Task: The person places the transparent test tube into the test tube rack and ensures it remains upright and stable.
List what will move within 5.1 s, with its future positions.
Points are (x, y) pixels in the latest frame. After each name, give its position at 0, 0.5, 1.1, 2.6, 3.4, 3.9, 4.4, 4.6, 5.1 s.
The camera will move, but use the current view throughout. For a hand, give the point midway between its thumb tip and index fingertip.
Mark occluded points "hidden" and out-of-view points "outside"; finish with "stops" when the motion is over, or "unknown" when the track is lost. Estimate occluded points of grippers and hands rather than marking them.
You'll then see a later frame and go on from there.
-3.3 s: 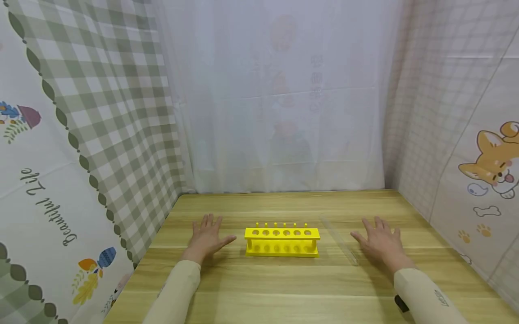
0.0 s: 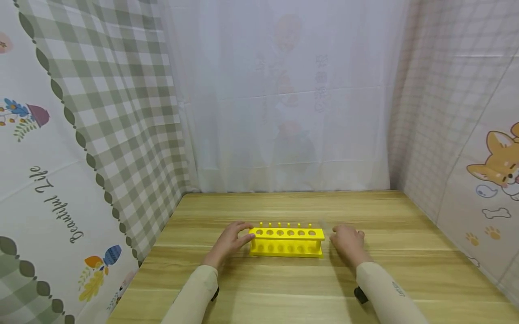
transparent test tube: (337, 241) (346, 237) (344, 233) (334, 194) (321, 191) (315, 200) (313, 214) (313, 222) (313, 225)
right hand: (340, 235) (356, 244) (349, 234) (337, 203) (323, 197) (318, 205) (318, 215) (317, 219) (318, 225)

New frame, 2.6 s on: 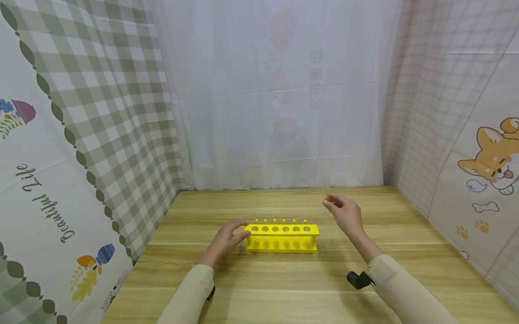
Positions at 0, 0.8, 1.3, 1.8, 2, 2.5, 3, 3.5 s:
transparent test tube: (328, 191) (315, 187) (310, 197) (308, 210) (308, 218) stops
right hand: (331, 199) (318, 194) (313, 201) (312, 211) (312, 215) (312, 221) stops

